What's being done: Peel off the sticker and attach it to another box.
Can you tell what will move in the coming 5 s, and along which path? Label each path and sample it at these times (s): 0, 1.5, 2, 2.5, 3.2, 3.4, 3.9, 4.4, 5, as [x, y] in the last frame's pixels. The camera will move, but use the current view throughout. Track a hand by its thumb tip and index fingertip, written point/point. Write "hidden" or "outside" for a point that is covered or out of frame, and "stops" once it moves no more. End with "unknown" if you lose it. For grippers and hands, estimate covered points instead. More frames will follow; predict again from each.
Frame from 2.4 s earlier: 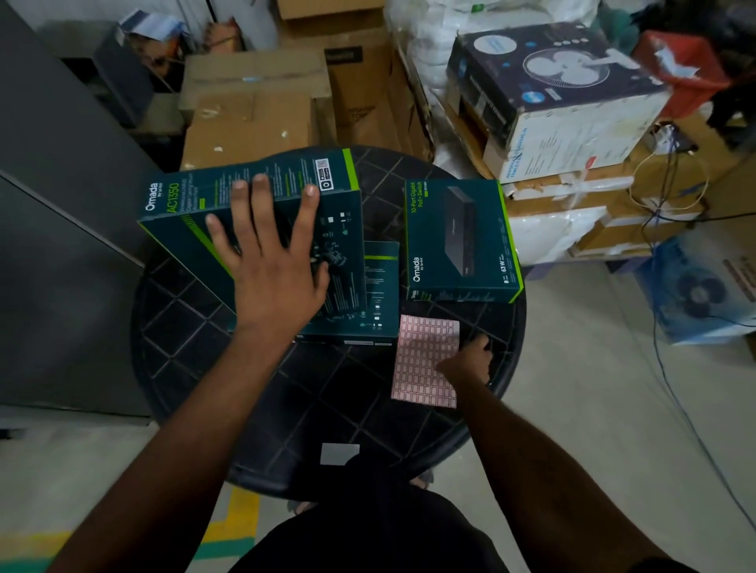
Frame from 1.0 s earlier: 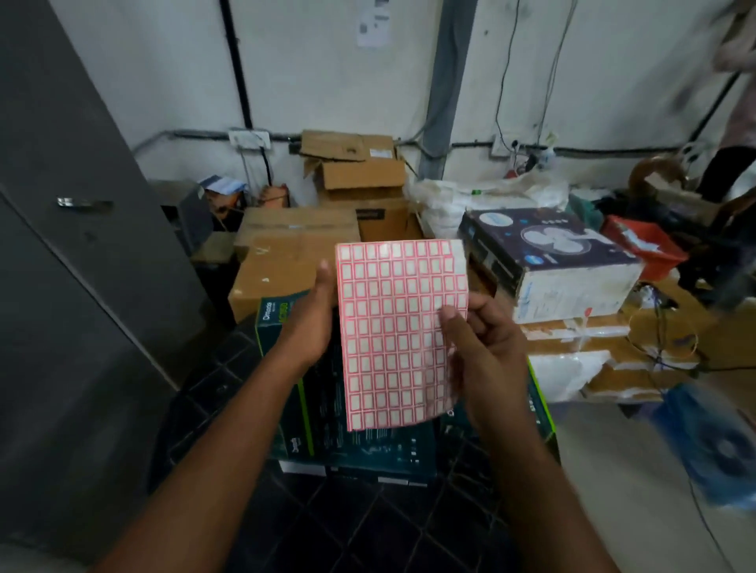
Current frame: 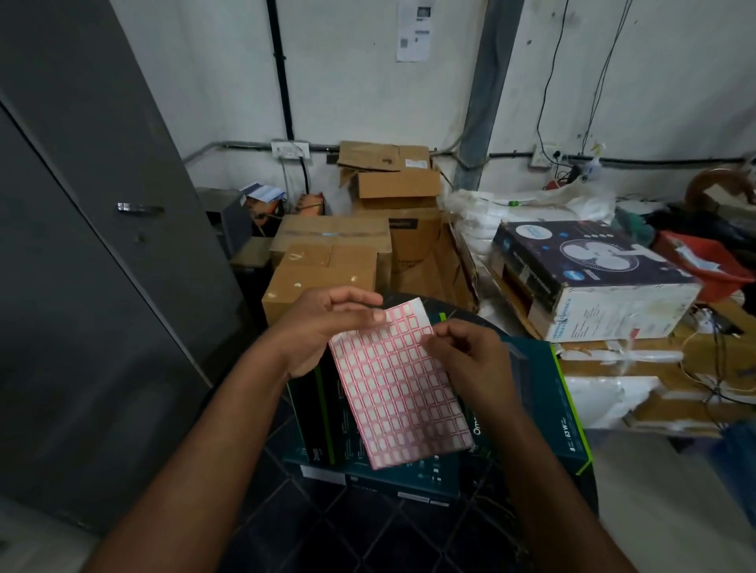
dark green Omada AC1350 box: [331, 402] [331, 402] [331, 402] [331, 402] [331, 402] [331, 402] [331, 402] [331, 402] [371, 386]
sheet of red-bordered stickers: [397, 384] [381, 399] [371, 397] [364, 402] [369, 394] [377, 375] [374, 384] [377, 389] [391, 436]
small red-bordered sticker: hidden hidden hidden [388, 340] [423, 329] [413, 335] [398, 337] [421, 328] [427, 408]
left hand: [378, 321]/[381, 303] [375, 344]/[382, 342] [375, 347]/[381, 342] [373, 350]/[378, 345] [374, 336]/[380, 333] [375, 337]/[382, 335] [373, 341]/[380, 340] [369, 337]/[378, 340] [403, 374]/[395, 327]
right hand: [425, 336]/[421, 346] [395, 338]/[394, 329] [387, 340]/[385, 337] [391, 337]/[389, 339] [434, 326]/[426, 336] [425, 332]/[417, 346] [406, 332]/[402, 334] [433, 330]/[424, 337] [430, 408]/[427, 413]

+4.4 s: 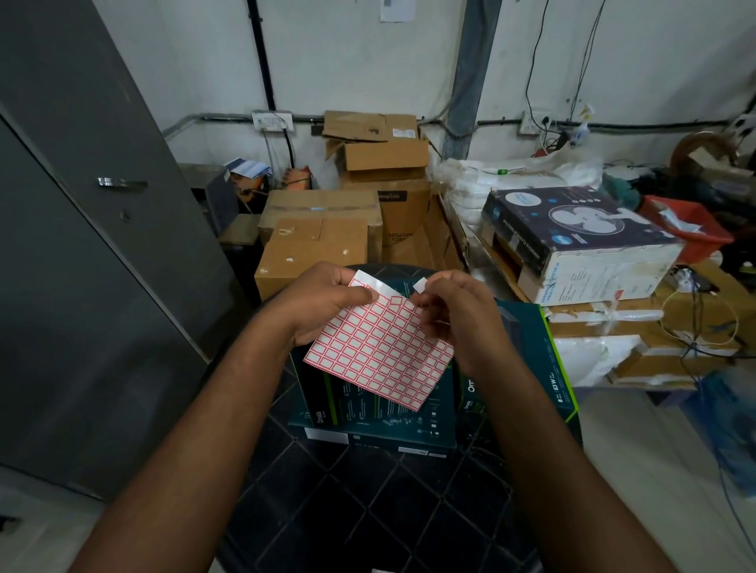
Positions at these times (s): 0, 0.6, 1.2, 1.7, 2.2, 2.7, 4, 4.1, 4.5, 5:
dark green Omada AC1350 box: [350, 390] [379, 348] [399, 369] [410, 364] [357, 356] [334, 345] [348, 340] [350, 340] [350, 341] [343, 348]
sheet of red-bordered stickers: [379, 343] [394, 387] [480, 490] [475, 497] stops
small red-bordered sticker: [419, 285] [426, 362] [466, 399] [493, 423] [407, 302] [368, 298] [366, 287] [367, 291] [373, 296] [373, 308]
left hand: [368, 297]/[378, 300] [402, 331]/[392, 288] [394, 366]/[386, 295] [384, 344]/[386, 289] [363, 295]/[370, 304] [362, 283]/[374, 301] [351, 277]/[364, 286] [355, 282]/[364, 291] [360, 289]/[368, 296] [354, 325]/[361, 292]
right hand: [431, 287]/[422, 294] [429, 361]/[426, 366] [509, 490]/[512, 487] [498, 430]/[492, 428] [420, 301]/[415, 308] [381, 297]/[376, 295] [394, 311]/[390, 317] [387, 305]/[382, 309] [383, 299]/[378, 306] [378, 307]/[377, 321]

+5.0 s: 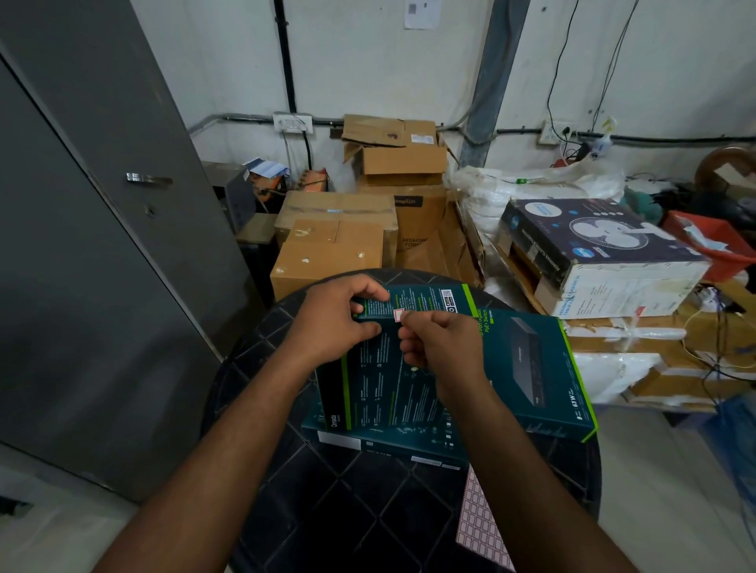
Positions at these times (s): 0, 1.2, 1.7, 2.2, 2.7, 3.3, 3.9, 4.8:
small red-bordered sticker: [398, 314] [398, 312] [397, 313] [395, 317] [394, 316] [396, 310] [396, 306] [396, 296]
left hand: [379, 331]/[387, 298] [383, 319]/[398, 302] [382, 321]/[393, 302] [383, 320]/[400, 305] [382, 323]/[390, 301] [378, 318]/[378, 293] [386, 312]/[391, 293] [326, 303]/[327, 291]
right hand: [404, 314]/[402, 328] [403, 307]/[406, 325] [407, 306]/[405, 331] [407, 308]/[405, 331] [405, 310]/[402, 306] [404, 329]/[404, 303] [402, 305]/[404, 305] [427, 297]/[432, 292]

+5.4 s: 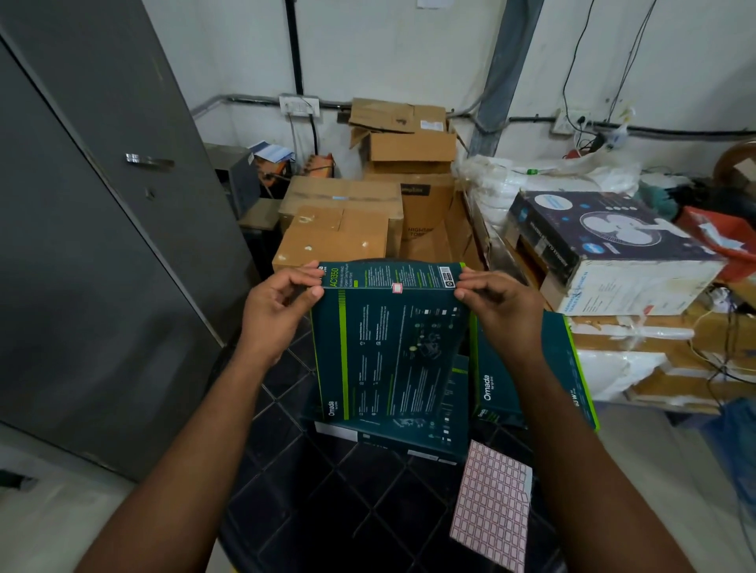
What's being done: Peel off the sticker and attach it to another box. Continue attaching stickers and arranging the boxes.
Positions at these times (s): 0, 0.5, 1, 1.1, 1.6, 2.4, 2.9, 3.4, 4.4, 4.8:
dark green Omada AC1350 box: [387, 339] [387, 345] [389, 351] [386, 351] [390, 355] [384, 371] [384, 358] [427, 349] [412, 352] [420, 350]
small red-bordered sticker: [397, 287] [397, 287] [394, 310] [382, 312] hidden hidden hidden hidden hidden hidden
left hand: [317, 293]/[320, 286] [358, 299]/[348, 293] [400, 334]/[393, 276] [390, 332]/[384, 275] [358, 339]/[361, 257] [334, 373]/[336, 317] [404, 354]/[387, 294] [402, 335]/[374, 267] [384, 325]/[393, 290] [414, 370]/[421, 299]
right hand: [460, 294]/[460, 285] [421, 308]/[429, 276] [437, 344]/[465, 287] [434, 353]/[456, 291] [393, 331]/[386, 275] [442, 389]/[438, 332] [424, 343]/[445, 264] [437, 329]/[442, 252] [441, 338]/[447, 282] [474, 382]/[487, 333]

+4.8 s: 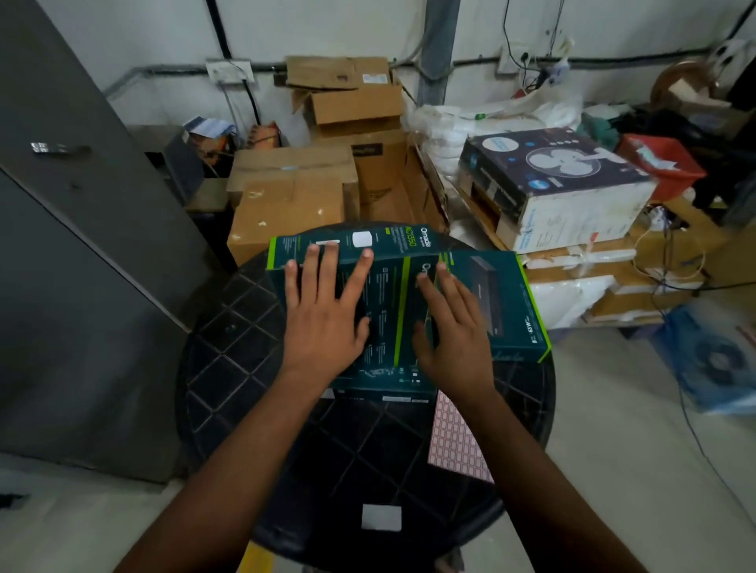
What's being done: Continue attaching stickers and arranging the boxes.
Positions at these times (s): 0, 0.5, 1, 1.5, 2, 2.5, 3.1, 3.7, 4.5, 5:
dark green Omada AC1350 box: [364, 298] [359, 301] [358, 298] [360, 297] [364, 295] [364, 296] [320, 340] stops
sheet of red-bordered stickers: [461, 439] [465, 426] [462, 425] [466, 425] [467, 424] [469, 388] [379, 314] [343, 302] [357, 305] [354, 306]
small red-bordered sticker: hidden hidden hidden hidden hidden hidden hidden hidden [363, 261] [386, 222]
left hand: [366, 319]/[360, 250] [369, 320]/[359, 252] [369, 319]/[360, 252] [369, 320]/[359, 254] [369, 320]/[359, 252] [370, 294]/[357, 241] [362, 254]/[362, 238] [336, 258]/[347, 266] [342, 259]/[348, 266] [341, 262]/[346, 269]
right hand: [422, 321]/[428, 273] [432, 468]/[448, 428] [453, 445]/[477, 417] [488, 416]/[497, 411] [472, 416]/[490, 392] [469, 381]/[481, 352] [383, 294]/[392, 233] [367, 276]/[364, 231] [363, 269]/[361, 265] [386, 259]/[383, 224]

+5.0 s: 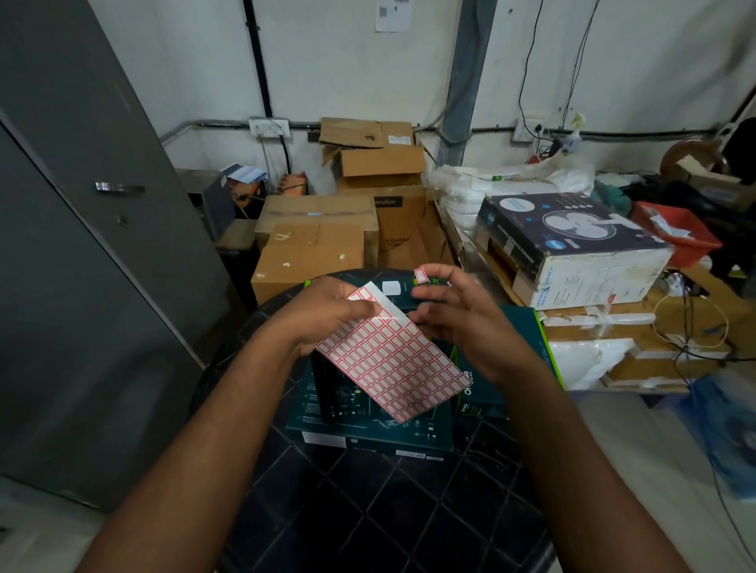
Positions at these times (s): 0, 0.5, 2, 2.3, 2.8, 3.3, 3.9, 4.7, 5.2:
dark green Omada AC1350 box: [345, 384] [385, 336] [385, 340] [374, 347] [370, 353] [365, 352] [364, 350] [369, 347] [370, 347]
sheet of red-bordered stickers: [390, 353] [411, 400] [463, 495] stops
small red-bordered sticker: [421, 275] [455, 341] [461, 345] [389, 291] [384, 303] [385, 307] [384, 305] stops
left hand: [373, 309]/[377, 316] [397, 335]/[382, 292] [367, 316]/[374, 288] [351, 309]/[359, 297] [351, 313]/[357, 302] [364, 314]/[370, 294] [365, 306]/[385, 292] [355, 307]/[362, 295] [356, 308]/[366, 296]
right hand: [418, 310]/[417, 276] [440, 392]/[452, 342] [466, 352]/[456, 341] [393, 300]/[388, 291] [382, 305]/[409, 289] [386, 308]/[434, 294] [384, 310]/[433, 287] [387, 307]/[385, 302] [382, 303]/[388, 297]

